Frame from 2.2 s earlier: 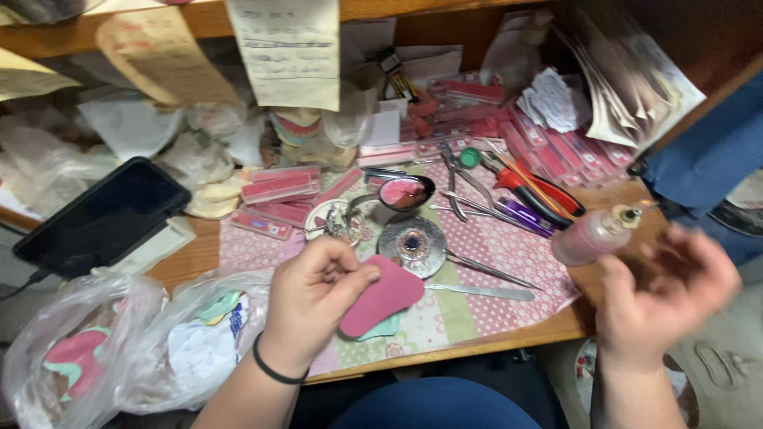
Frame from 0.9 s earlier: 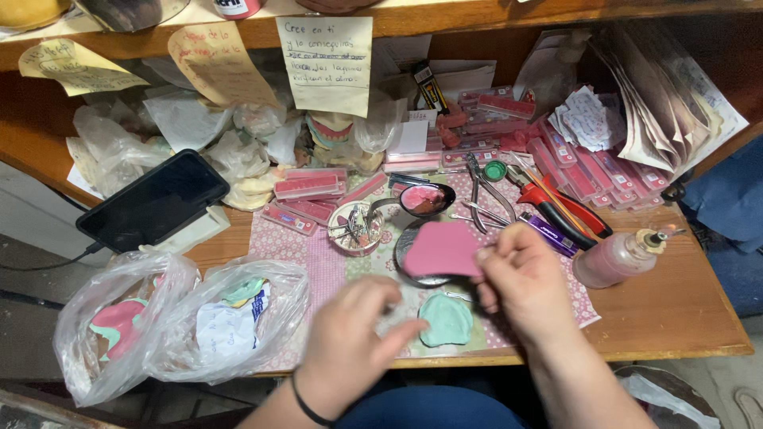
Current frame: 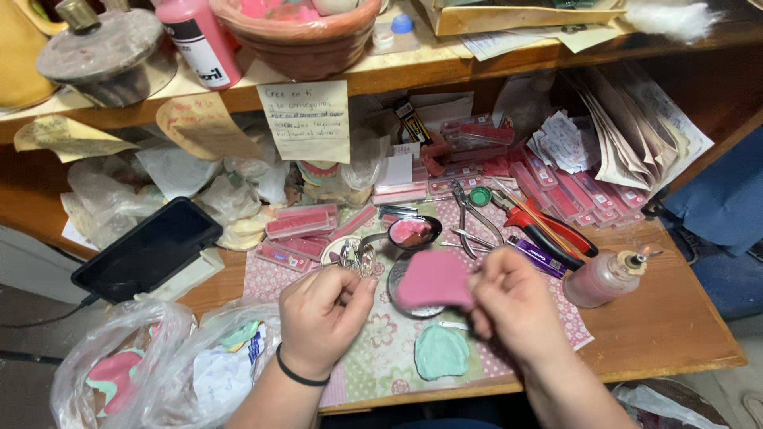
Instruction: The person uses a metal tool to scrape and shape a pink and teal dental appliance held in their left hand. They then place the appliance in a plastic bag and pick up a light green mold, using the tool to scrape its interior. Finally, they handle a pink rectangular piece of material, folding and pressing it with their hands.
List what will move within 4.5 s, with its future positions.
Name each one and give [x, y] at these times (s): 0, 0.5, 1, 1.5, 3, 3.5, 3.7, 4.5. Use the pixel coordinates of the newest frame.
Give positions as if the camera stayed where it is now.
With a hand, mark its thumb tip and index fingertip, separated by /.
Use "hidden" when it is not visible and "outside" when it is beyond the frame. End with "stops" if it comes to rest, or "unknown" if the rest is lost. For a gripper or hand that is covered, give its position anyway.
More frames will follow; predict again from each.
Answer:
pink wax sheet: [434, 280] [429, 284] [441, 275] [418, 302] [428, 292] [431, 290] [453, 272] [398, 295]
left hand: [370, 277]/[356, 298] [360, 274]/[344, 302] [363, 275]/[351, 300] [394, 300]/[393, 314] [375, 294]/[365, 288] [376, 291]/[357, 298] [377, 290]/[359, 299] [371, 290]/[377, 297]
right hand: [466, 282]/[487, 284] [465, 281]/[485, 285] [475, 276]/[490, 274] [450, 297]/[468, 295] [461, 284]/[478, 277] [459, 286]/[477, 282] [470, 278]/[487, 274] [454, 299]/[469, 293]

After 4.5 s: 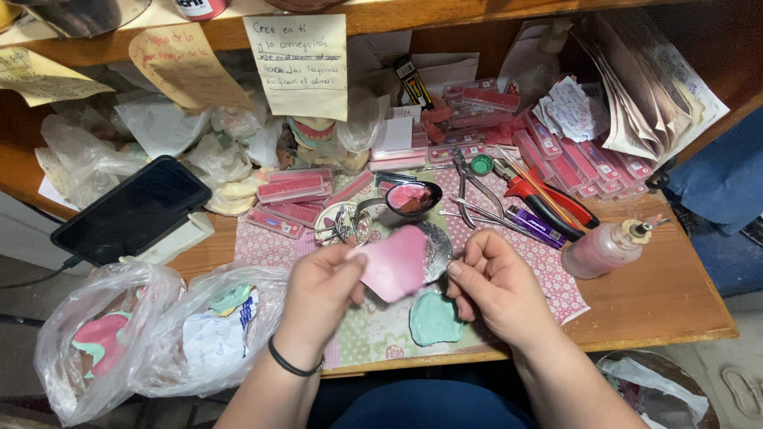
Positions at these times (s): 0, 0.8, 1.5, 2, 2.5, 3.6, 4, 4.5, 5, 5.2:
pink wax sheet: [393, 265] [422, 267] [424, 249] [420, 260] [395, 253] [452, 239] [426, 257] [400, 270] [411, 254] [420, 264]
left hand: [366, 259]/[371, 266] [386, 280]/[390, 276] [370, 267]/[356, 265] [388, 271]/[386, 287] [373, 260]/[371, 282] [370, 264]/[354, 268] [374, 257]/[365, 262] [367, 256]/[374, 264] [370, 274]/[371, 267] [382, 279]/[389, 273]
right hand: [451, 269]/[467, 264] [466, 276]/[474, 269] [457, 263]/[476, 260] [447, 278]/[467, 273] [456, 262]/[478, 263] [470, 250]/[490, 245] [458, 262]/[475, 256] [454, 264]/[470, 259] [467, 261]/[474, 264] [459, 269]/[473, 264]

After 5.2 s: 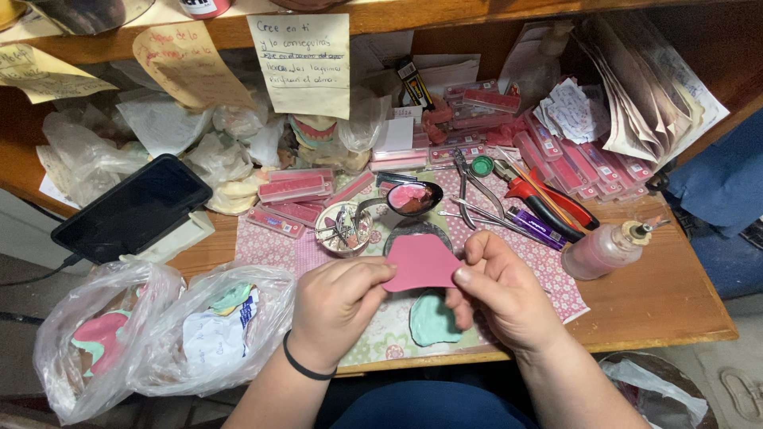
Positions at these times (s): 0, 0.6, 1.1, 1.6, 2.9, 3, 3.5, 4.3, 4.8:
pink wax sheet: [422, 263] [443, 235] [410, 271] [390, 252] [433, 251] [442, 248] [401, 267] [431, 249] [449, 232]
left hand: [383, 278]/[390, 271] [366, 260]/[346, 264] [386, 264]/[385, 274] [366, 256]/[371, 268] [372, 256]/[355, 251] [374, 256]/[365, 254] [367, 256]/[373, 263] [385, 274]/[385, 268] [365, 263]/[354, 263]
right hand: [461, 268]/[474, 264] [466, 253]/[488, 257] [445, 278]/[463, 270] [465, 254]/[481, 254] [464, 257]/[479, 250] [466, 257]/[479, 249] [454, 266]/[469, 259] [469, 258]/[485, 252] [477, 249]/[494, 249]

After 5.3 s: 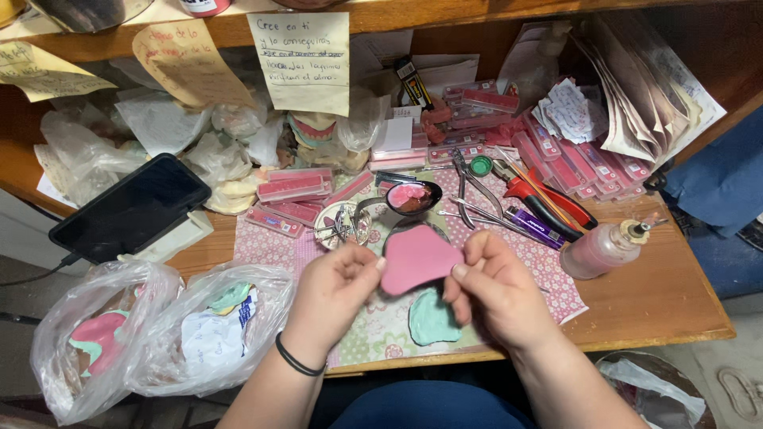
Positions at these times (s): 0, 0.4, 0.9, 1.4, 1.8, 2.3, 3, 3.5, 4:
pink wax sheet: [418, 260] [399, 252] [412, 253] [451, 241] [436, 248] [418, 263] [411, 234] [416, 249] [428, 234]
left hand: [380, 265]/[380, 269] [374, 262]/[377, 271] [382, 272]/[380, 276] [376, 266]/[366, 263] [373, 265]/[361, 260] [377, 270]/[381, 262] [371, 248]/[372, 253] [377, 261]/[382, 264] [388, 256]/[391, 256]
right hand: [455, 267]/[470, 257] [466, 254]/[480, 250] [472, 251]/[479, 252] [474, 245]/[492, 240] [466, 248]/[482, 244] [451, 264]/[449, 252] [457, 244]/[450, 243] [459, 251]/[454, 247] [469, 239]/[466, 239]

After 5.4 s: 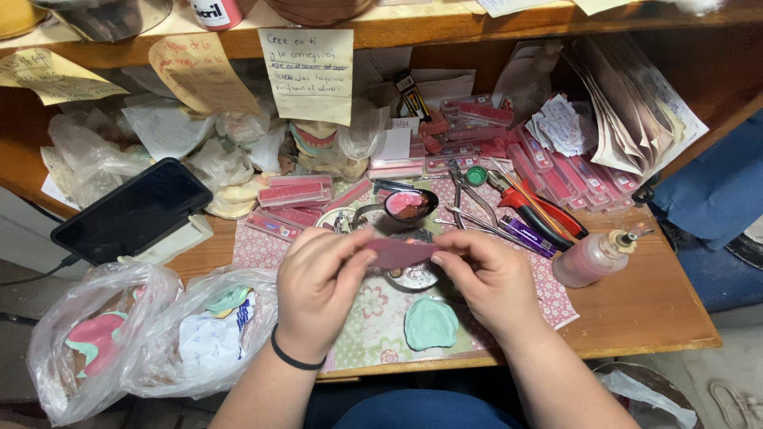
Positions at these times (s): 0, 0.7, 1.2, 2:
pink wax sheet: [399, 253] [425, 245] [397, 248] [406, 256]
left hand: [374, 253]/[375, 232] [381, 259]/[389, 257] [359, 251]/[366, 250] [374, 256]/[379, 236]
right hand: [437, 253]/[438, 239] [469, 247]/[464, 245] [437, 262]/[437, 257] [440, 260]/[443, 243]

